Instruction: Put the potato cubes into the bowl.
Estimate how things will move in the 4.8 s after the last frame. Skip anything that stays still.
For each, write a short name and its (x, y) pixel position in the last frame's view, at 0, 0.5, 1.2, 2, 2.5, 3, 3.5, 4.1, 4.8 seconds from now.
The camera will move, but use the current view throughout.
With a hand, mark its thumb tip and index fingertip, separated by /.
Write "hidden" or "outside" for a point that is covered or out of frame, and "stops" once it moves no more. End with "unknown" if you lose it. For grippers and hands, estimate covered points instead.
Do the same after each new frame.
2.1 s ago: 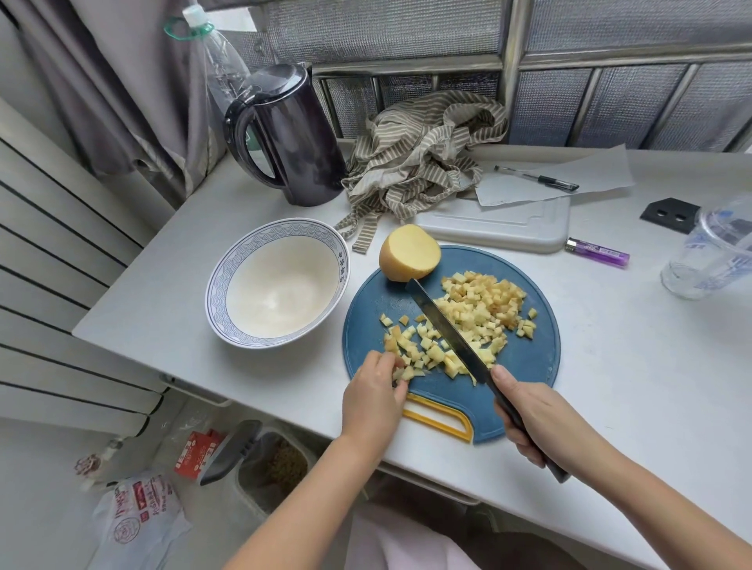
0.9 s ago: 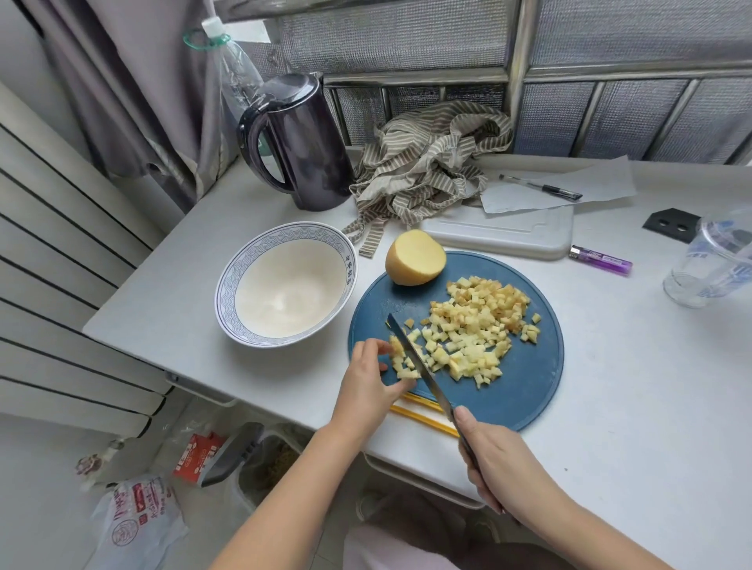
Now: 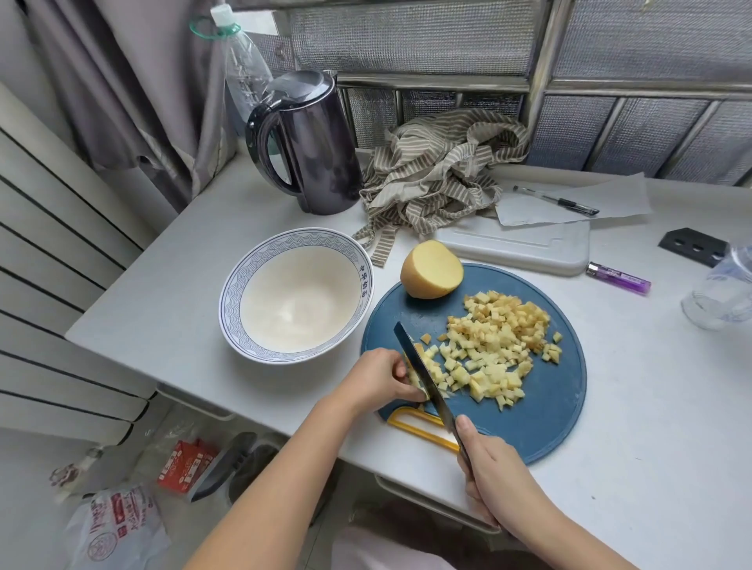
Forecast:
black kitchen knife: (444, 413) (435, 404) (483, 411) (584, 355) (598, 352) (586, 334) (549, 330) (560, 340) (572, 365)
left hand: (425, 399)/(396, 376) (424, 400)/(393, 371) (419, 408)/(404, 386) (460, 310)/(468, 314) (483, 287)/(480, 278) (427, 338)/(407, 321) (437, 341)/(416, 319) (437, 383)/(414, 319) (459, 376)/(424, 308)
right hand: (459, 415)/(471, 469) (451, 404)/(467, 456) (495, 399)/(512, 457) (588, 373)/(645, 398) (606, 376)/(661, 391) (600, 347)/(626, 392) (561, 337)/(592, 376) (574, 347)/(609, 388) (574, 372)/(581, 410)

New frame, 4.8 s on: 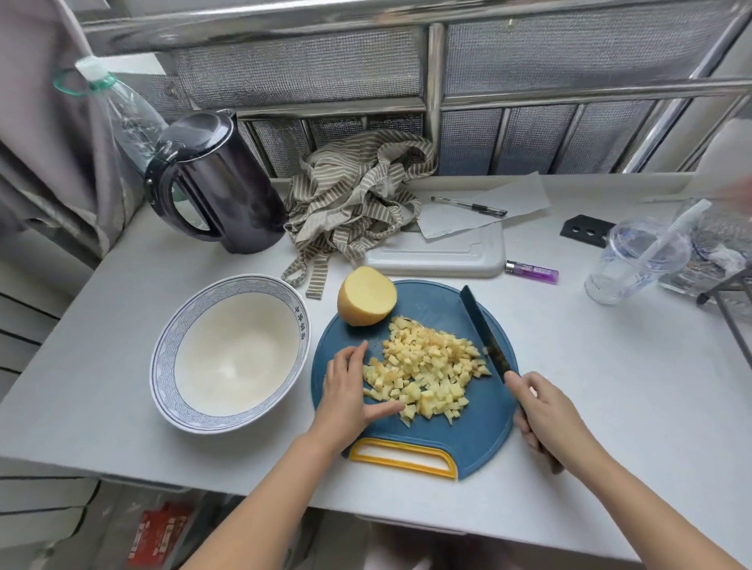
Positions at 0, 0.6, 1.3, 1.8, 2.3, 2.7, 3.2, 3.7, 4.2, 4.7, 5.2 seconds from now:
black kitchen knife: (503, 367) (528, 382) (502, 395) (468, 379) (453, 382) (378, 345) (250, 347) (257, 343) (278, 312) (418, 354) (441, 437)
pile of diced potato cubes: (424, 369) (424, 369) (424, 369) (422, 351) (409, 335) (316, 300) (226, 361) (224, 361) (224, 361) (224, 361) (401, 378)
left hand: (406, 399)/(365, 337) (406, 352)/(373, 326) (383, 318)/(329, 320) (435, 317)/(410, 303) (425, 319)/(412, 308) (335, 282)/(318, 271) (196, 316)/(184, 320) (204, 300)/(212, 308) (230, 346)/(231, 326) (247, 341)/(260, 308) (348, 355)/(329, 335)
right hand: (505, 374)/(517, 405) (549, 385)/(542, 422) (521, 394)/(515, 439) (480, 380)/(480, 422) (464, 386)/(466, 428) (389, 354)/(407, 397) (259, 339)/(281, 378) (267, 336)/(289, 373) (289, 305)/(304, 345) (433, 350)/(459, 382) (454, 429)/(489, 453)

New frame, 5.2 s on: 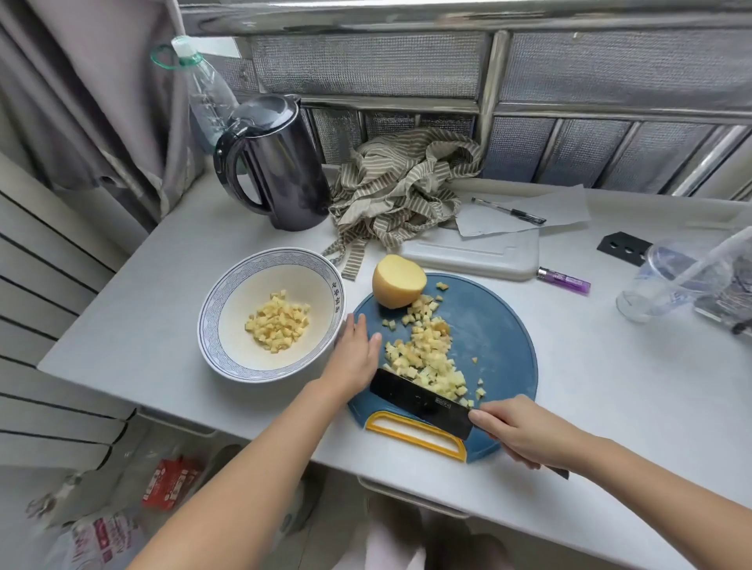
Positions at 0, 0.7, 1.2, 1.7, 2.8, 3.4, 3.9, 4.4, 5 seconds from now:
black kitchen knife: (456, 418) (516, 375) (504, 298) (501, 302) (523, 336) (433, 428) (458, 394) (477, 375) (530, 381)
pile of diced potato cubes: (425, 357) (450, 360) (450, 360) (448, 356) (453, 370) (453, 370) (474, 356) (496, 345) (479, 352)
left hand: (376, 333)/(360, 313) (426, 332)/(408, 312) (430, 321)/(414, 302) (424, 320)/(416, 313) (417, 323)/(427, 319) (372, 330)/(383, 330) (378, 335)/(386, 333) (388, 341)/(387, 334) (427, 329)/(417, 311)
right hand: (469, 412)/(499, 439) (539, 381)/(557, 416) (514, 303)/(533, 304) (520, 310)/(537, 306) (546, 338)/(557, 350) (445, 427)/(465, 457) (472, 397)/(469, 418) (488, 379)/(487, 408) (553, 393)/(542, 430)

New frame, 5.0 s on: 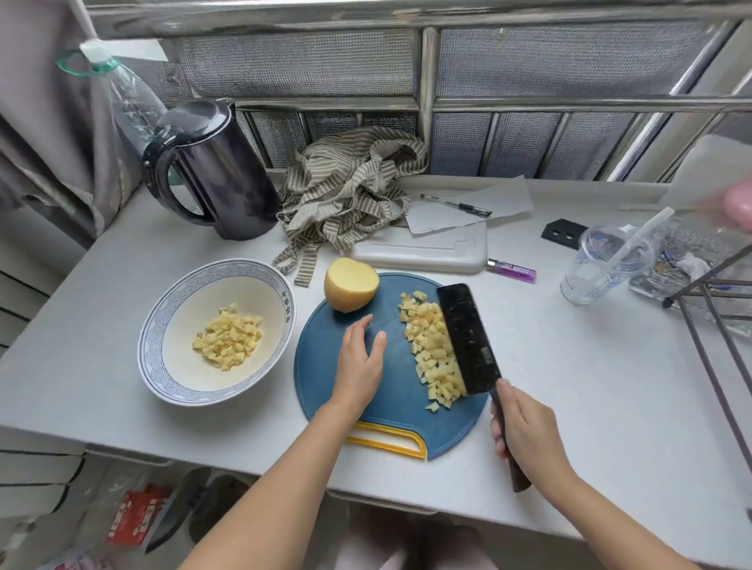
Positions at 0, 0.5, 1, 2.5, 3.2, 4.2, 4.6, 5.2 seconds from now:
black kitchen knife: (482, 373) (490, 380) (459, 370) (246, 321) (227, 314) (417, 335) (471, 413) (462, 353)
pile of diced potato cubes: (434, 349) (446, 348) (430, 325) (226, 337) (208, 338) (208, 338) (208, 338) (422, 320)
left hand: (380, 331)/(371, 313) (434, 325)/(407, 301) (439, 319)/(417, 297) (198, 290)/(207, 294) (179, 282)/(182, 293) (269, 285)/(275, 266) (376, 353)/(382, 335) (358, 336)/(365, 315)
right hand: (503, 382)/(495, 420) (508, 385)/(498, 427) (468, 374)/(466, 411) (249, 316)/(273, 346) (249, 303)/(257, 330) (429, 329)/(459, 353) (481, 404)/(524, 415) (483, 348)/(507, 360)

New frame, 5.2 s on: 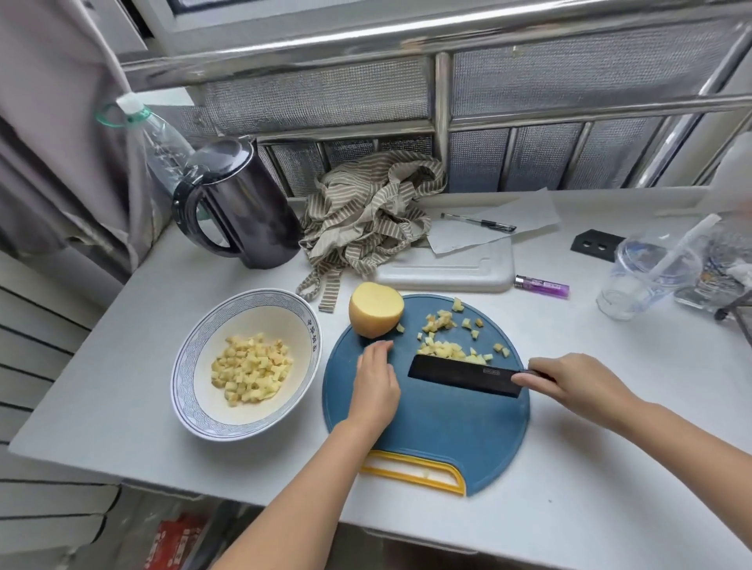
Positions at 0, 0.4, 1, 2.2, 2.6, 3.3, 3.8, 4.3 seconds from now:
black kitchen knife: (496, 378) (520, 324) (502, 340) (511, 406) (485, 405) (454, 406) (337, 346) (288, 341)
pile of diced potato cubes: (451, 346) (452, 358) (455, 354) (469, 363) (463, 360) (431, 344) (280, 293) (223, 359)
left hand: (385, 363)/(391, 341) (413, 342)/(409, 319) (425, 329)/(419, 310) (444, 340)/(447, 338) (449, 341)/(440, 325) (443, 336)/(430, 322) (302, 277)/(288, 264) (218, 314)/(207, 304)
right hand: (519, 374)/(545, 385) (539, 337)/(545, 336) (525, 342)/(532, 351) (508, 426)/(524, 433) (485, 450)/(504, 449) (457, 433)/(471, 445) (345, 351)/(358, 364) (287, 332)/(310, 340)

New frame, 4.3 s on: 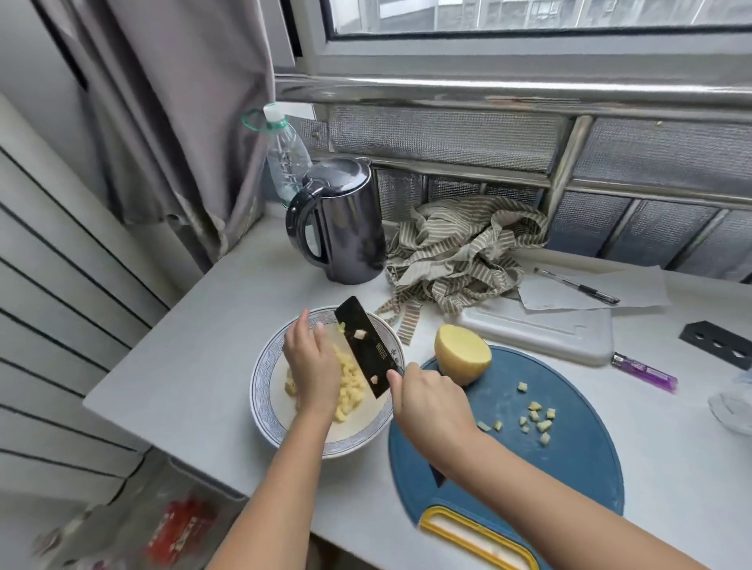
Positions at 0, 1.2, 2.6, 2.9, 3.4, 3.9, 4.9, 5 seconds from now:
black kitchen knife: (385, 370) (548, 396) (519, 461) (519, 469) (520, 491) (523, 495) (392, 370) (382, 372)
pile of diced potato cubes: (345, 381) (345, 381) (493, 428) (493, 436) (492, 451) (492, 457) (355, 355) (347, 361)
left hand: (316, 325)/(304, 312) (424, 347)/(415, 324) (489, 447)/(476, 402) (492, 477)/(480, 410) (492, 489)/(484, 434) (487, 482)/(486, 441) (339, 365)/(330, 334) (351, 341)/(339, 325)
right hand: (390, 363)/(404, 373) (568, 396)/(571, 443) (527, 507)/(558, 517) (530, 459)/(547, 477) (532, 533)/(563, 550) (532, 489)/(551, 506) (396, 360)/(422, 370) (380, 359)/(406, 367)

